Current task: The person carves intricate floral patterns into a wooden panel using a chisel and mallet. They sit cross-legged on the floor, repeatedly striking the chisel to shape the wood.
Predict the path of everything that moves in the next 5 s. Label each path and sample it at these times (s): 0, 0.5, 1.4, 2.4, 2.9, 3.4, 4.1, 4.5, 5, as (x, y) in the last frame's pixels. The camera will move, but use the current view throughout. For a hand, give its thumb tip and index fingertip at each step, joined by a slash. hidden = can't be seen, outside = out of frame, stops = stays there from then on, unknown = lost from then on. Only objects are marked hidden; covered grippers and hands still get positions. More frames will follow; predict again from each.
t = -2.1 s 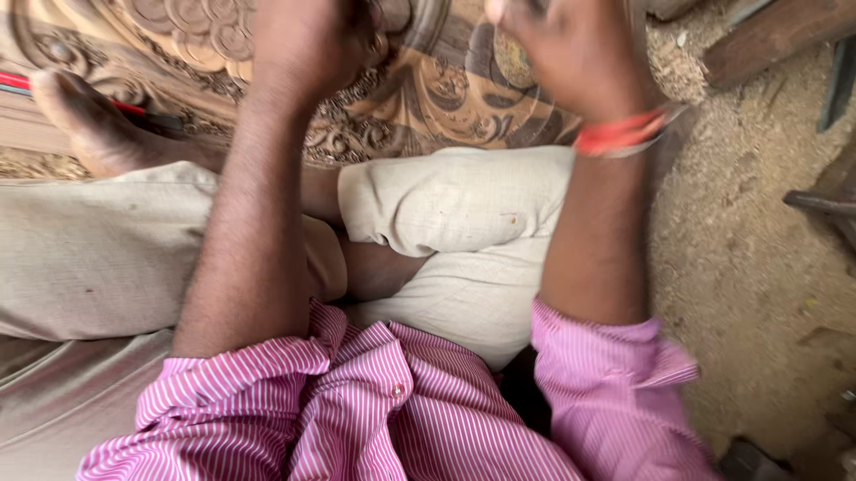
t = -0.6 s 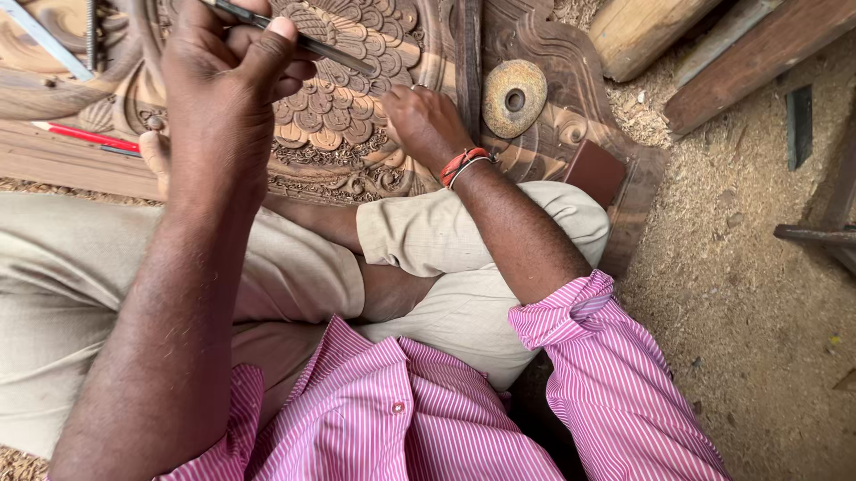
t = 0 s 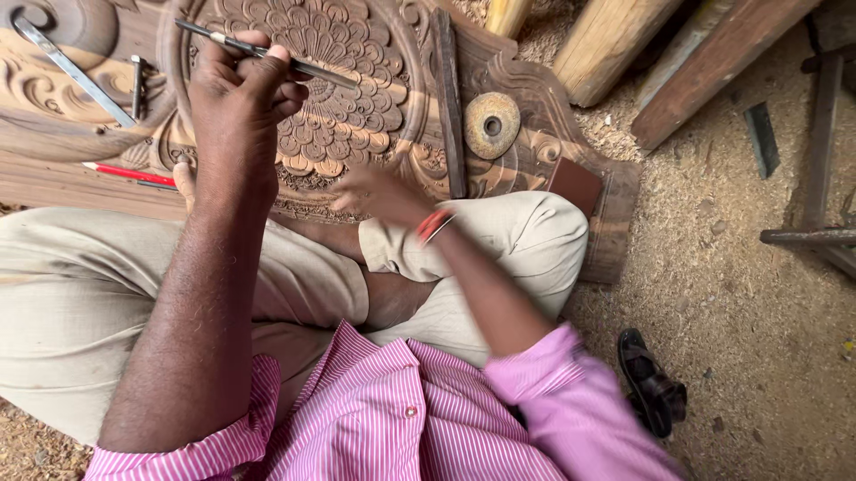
thin metal carving chisel: (267, 55) (252, 83) (262, 97) (294, 124) (352, 116) (354, 115) (360, 103) (359, 102) (355, 87)
long dark wooden mallet bar: (449, 103) (449, 103) (449, 103) (449, 103) (449, 103) (447, 109) (434, 56) (401, 58) (347, 25)
left hand: (281, 53)/(262, 39) (271, 83)/(256, 71) (271, 98)/(255, 85) (304, 121)/(290, 113) (359, 111)/(351, 109) (362, 108)/(354, 113) (371, 100)/(360, 96) (373, 101)/(362, 102) (373, 93)/(358, 87)
right hand: (332, 210)/(324, 197) (307, 233)/(306, 224) (316, 236)/(323, 235) (422, 307)/(412, 284) (439, 131)/(470, 86) (438, 150)/(470, 98) (435, 104)/(463, 55) (424, 54)/(381, 18) (413, 46)/outside

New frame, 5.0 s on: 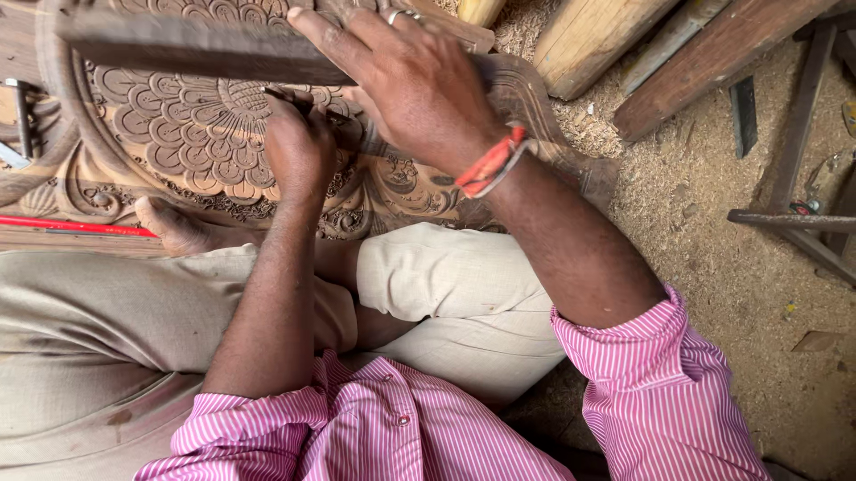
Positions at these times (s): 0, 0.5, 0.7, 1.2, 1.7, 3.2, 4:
thin metal carving chisel: (297, 103) (308, 89) (299, 73) (316, 71) (323, 61) (359, 85) (356, 75)
long dark wooden mallet bar: (274, 53) (363, 59) (338, 22) (366, 35) (407, 24) (424, 69) (471, 67)
left hand: (320, 108)/(301, 102) (315, 92)/(307, 92) (315, 90)/(304, 80) (320, 81)/(312, 78) (333, 87)/(318, 71) (350, 94)/(345, 88) (359, 106)/(344, 82)
right hand: (363, 82)/(313, 18) (391, 60)/(341, 2) (387, 58)/outside (411, 67)/outside (419, 56)/outside (460, 131)/(459, 55) (455, 84)/(469, 33)

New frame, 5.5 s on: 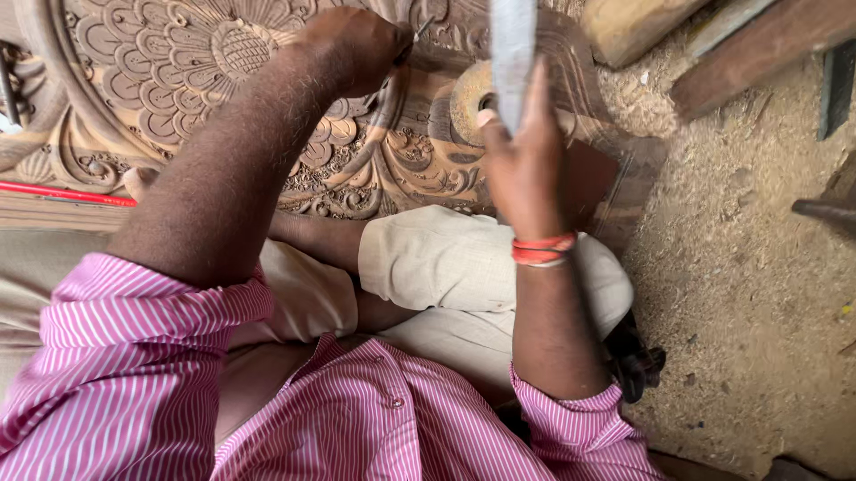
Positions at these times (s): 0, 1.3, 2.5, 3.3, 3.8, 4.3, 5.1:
thin metal carving chisel: (412, 40) (410, 99) (407, 115) (405, 119) (408, 120) (409, 119) (258, 121)
long dark wooden mallet bar: (512, 64) (488, 117) (502, 133) (475, 157) (497, 162) (473, 165) (473, 187)
left hand: (384, 54)/(389, 53) (425, 65)/(425, 65) (443, 93)/(436, 106) (445, 101)/(435, 116) (446, 101)/(434, 117) (445, 110)/(430, 122) (242, 109)/(244, 99)
right hand: (487, 124)/(534, 54) (460, 146)/(497, 83) (470, 161)/(515, 124) (451, 180)/(481, 142) (464, 183)/(511, 151) (451, 194)/(486, 156) (451, 200)/(458, 178)

